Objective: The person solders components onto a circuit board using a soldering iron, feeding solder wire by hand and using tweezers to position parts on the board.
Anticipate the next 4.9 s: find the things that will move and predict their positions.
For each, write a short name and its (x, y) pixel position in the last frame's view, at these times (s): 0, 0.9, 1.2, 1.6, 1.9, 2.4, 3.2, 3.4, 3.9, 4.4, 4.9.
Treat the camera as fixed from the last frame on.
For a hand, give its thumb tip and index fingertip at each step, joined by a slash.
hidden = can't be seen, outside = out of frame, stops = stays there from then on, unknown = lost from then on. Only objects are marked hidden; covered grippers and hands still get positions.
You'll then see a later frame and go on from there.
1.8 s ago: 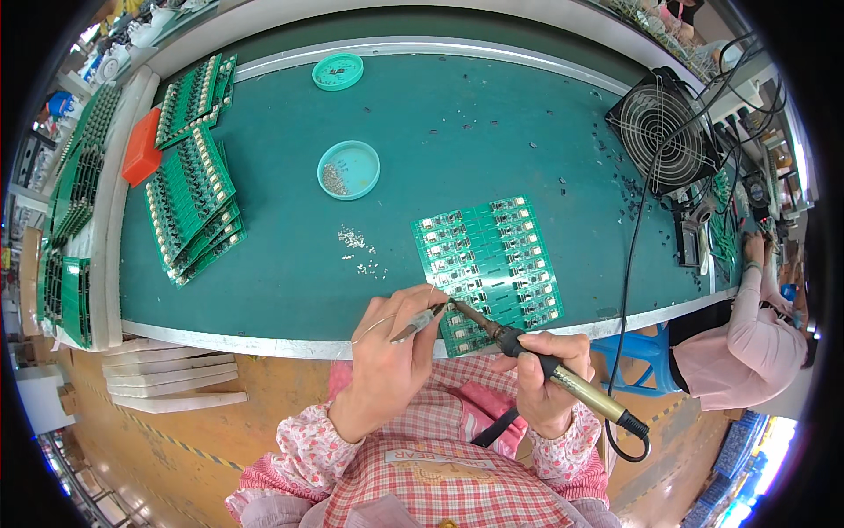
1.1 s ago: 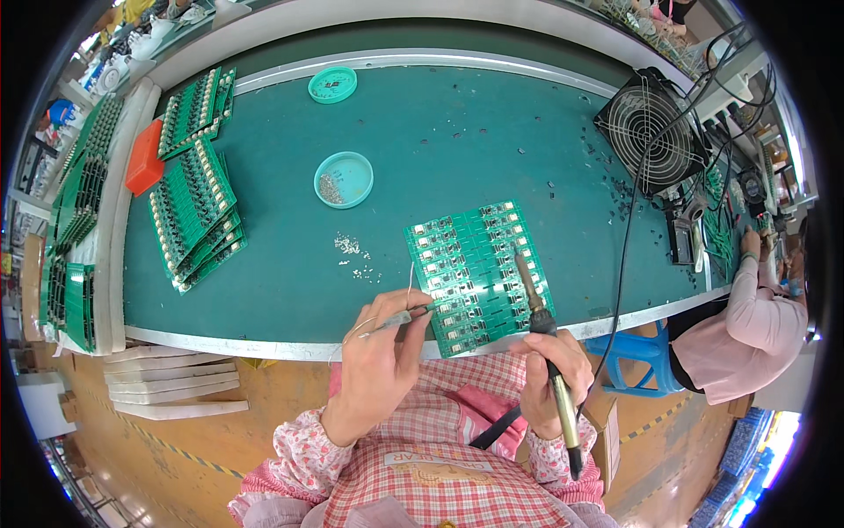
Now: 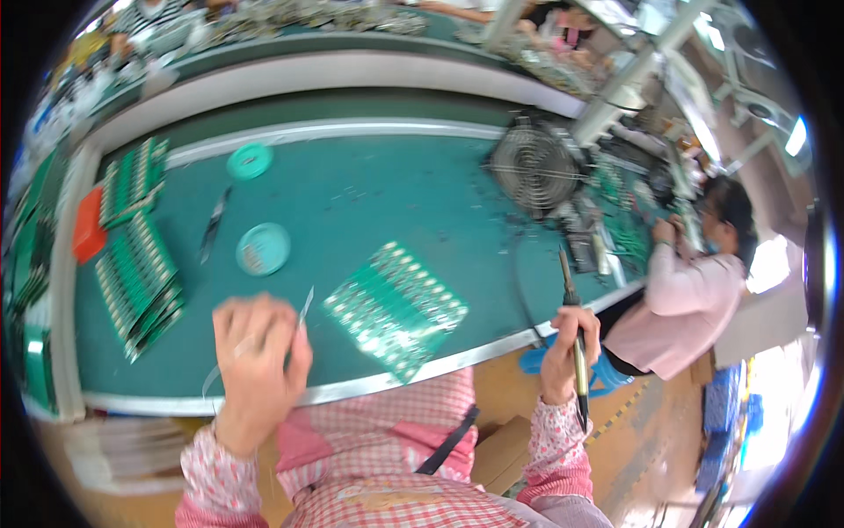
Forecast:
soldering iron: (576, 335) (461, 401) (454, 384) (498, 398) (480, 407) (466, 410) (447, 412) (442, 415) (426, 429) (476, 418) (488, 349)
solder wire: (295, 323) (372, 413) (343, 395) (345, 394) (339, 395) (341, 392) (341, 395) (345, 394) (341, 395) (339, 386) (330, 377)
left hand: (295, 325)/(294, 322) (409, 430)/(400, 423) (383, 406)/(372, 407) (385, 382)/(379, 379) (379, 384)/(372, 384) (380, 380)/(373, 381) (381, 380)/(372, 381) (382, 379)/(374, 380) (380, 383)/(372, 384) (371, 381)/(365, 384) (372, 375)/(363, 380)
right hand: (564, 313)/(563, 310) (440, 427)/(440, 413) (427, 412)/(431, 380) (469, 391)/(477, 378) (455, 400)/(470, 391) (443, 401)/(453, 391) (423, 405)/(442, 395) (418, 405)/(431, 396) (406, 424)/(409, 414) (458, 408)/(466, 400) (484, 332)/(480, 342)

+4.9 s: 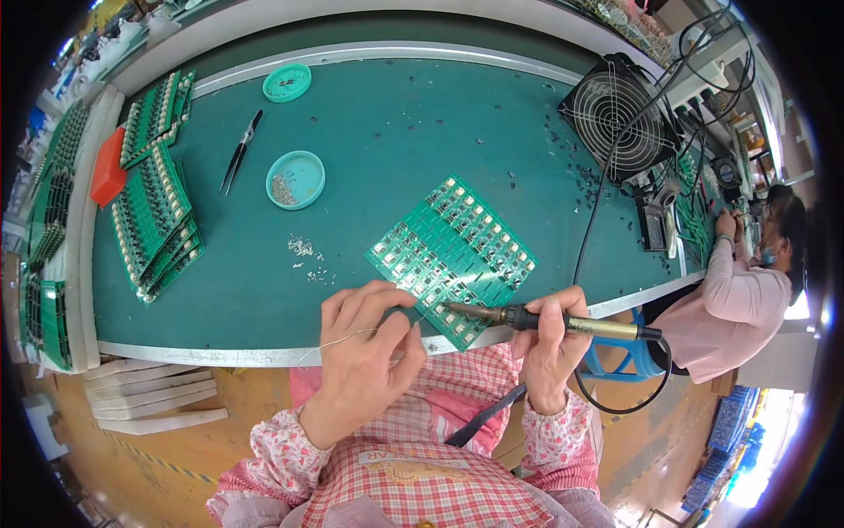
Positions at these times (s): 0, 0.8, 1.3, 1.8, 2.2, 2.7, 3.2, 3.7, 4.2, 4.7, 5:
soldering iron: (547, 321) (537, 333) (553, 371) (516, 398) (505, 402) (479, 412) (557, 341) (552, 339) (547, 343) (512, 370) (510, 376)
solder wire: (361, 331) (368, 330) (380, 345) (380, 344) (380, 344) (381, 344) (383, 339) (384, 336) (382, 334) (383, 382) (396, 375)
left hand: (410, 334)/(399, 339) (411, 327)/(406, 331) (423, 342)/(414, 346) (425, 339)/(418, 343) unknown
right hand: (547, 300)/(539, 310) (522, 308)/(524, 318) (547, 358)/(548, 352) (488, 380)/(503, 373) (479, 381)/(490, 375) (460, 396)/(464, 385) (555, 324)/(548, 328) (540, 319)/(537, 327) (539, 326)/(535, 330) (492, 373)/(493, 359) (481, 389)/(477, 375)

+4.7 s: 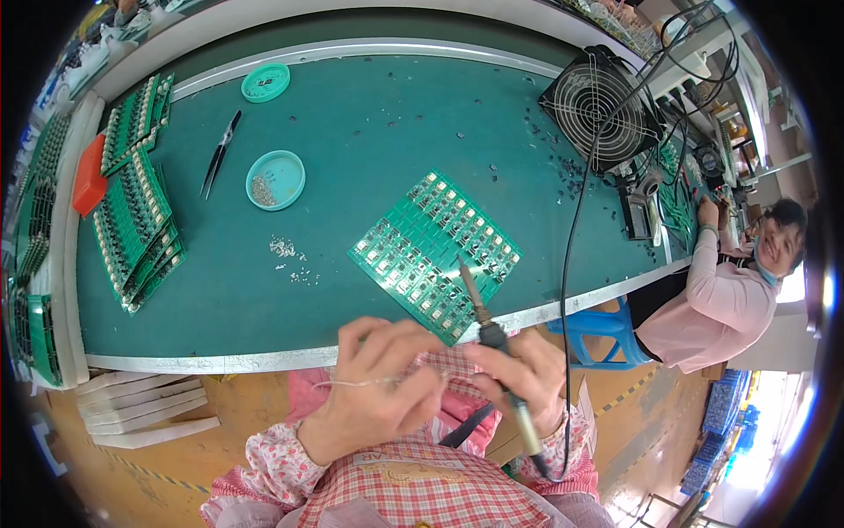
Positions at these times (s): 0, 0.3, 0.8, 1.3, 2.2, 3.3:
soldering iron: (504, 364) (502, 370) (530, 397) (520, 395) (488, 406) (515, 396)
solder wire: (373, 381) (387, 374) (381, 355) (379, 351) (380, 351) (376, 344)
left hand: (431, 372)/(424, 374) (432, 384)/(415, 383) (420, 357)/(409, 370) (423, 353)/(412, 363) (426, 350)/(415, 360) (426, 347)/(417, 355)
right hand: (484, 367)/(484, 354) (473, 384)/(469, 370) (503, 385)/(518, 375) (493, 383)/(506, 374) (473, 393)/(470, 389) (492, 384)/(503, 374)

